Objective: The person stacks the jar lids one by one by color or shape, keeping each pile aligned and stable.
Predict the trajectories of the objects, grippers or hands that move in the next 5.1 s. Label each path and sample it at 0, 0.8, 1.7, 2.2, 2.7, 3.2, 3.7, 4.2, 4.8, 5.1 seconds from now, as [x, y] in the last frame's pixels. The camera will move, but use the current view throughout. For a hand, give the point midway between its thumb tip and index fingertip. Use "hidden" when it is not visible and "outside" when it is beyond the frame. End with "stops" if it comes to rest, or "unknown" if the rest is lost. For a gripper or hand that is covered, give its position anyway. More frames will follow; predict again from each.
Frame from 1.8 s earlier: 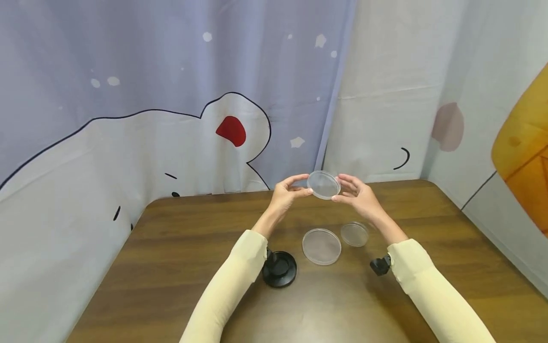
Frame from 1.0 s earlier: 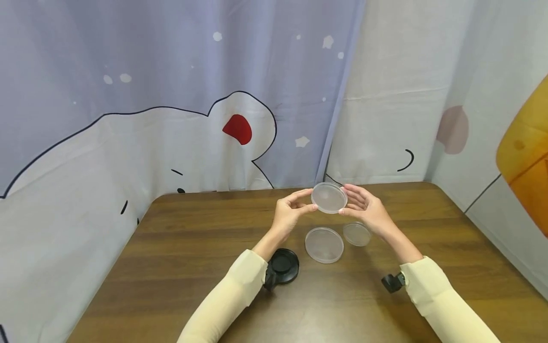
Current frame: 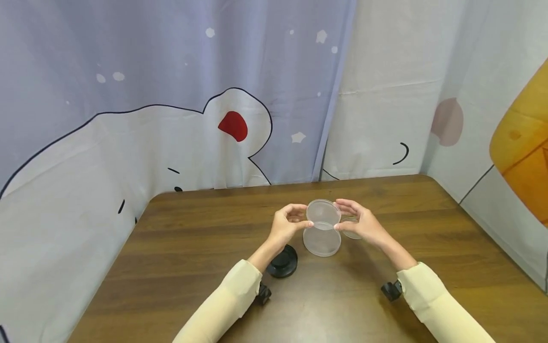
medium frosted plastic lid: [323, 214] [320, 229] [322, 235] [322, 236] stops
left hand: [307, 215] [305, 227] [308, 233] [308, 235] [309, 236] [308, 237] [308, 235] [311, 229] [342, 221] [347, 217]
right hand: [332, 212] [327, 226] [328, 231] [328, 234] [328, 235] [328, 235] [330, 232] [337, 224] [354, 215] [363, 216]

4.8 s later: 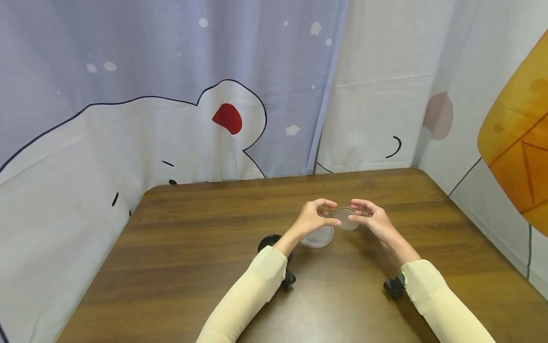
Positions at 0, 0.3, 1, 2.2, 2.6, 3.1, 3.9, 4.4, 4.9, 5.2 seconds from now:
small clear lid: [346, 218] [346, 218] [346, 218] [350, 218] [351, 218] [351, 217] [339, 217] [327, 223] [321, 228] [320, 229]
left hand: [335, 213] [340, 210] [341, 205] [337, 213] [338, 214] [340, 213] [329, 213] [316, 220] [310, 224] [310, 226]
right hand: [347, 207] [355, 208] [361, 210] [354, 214] [352, 215] [353, 213] [344, 212] [331, 217] [325, 220] [325, 222]

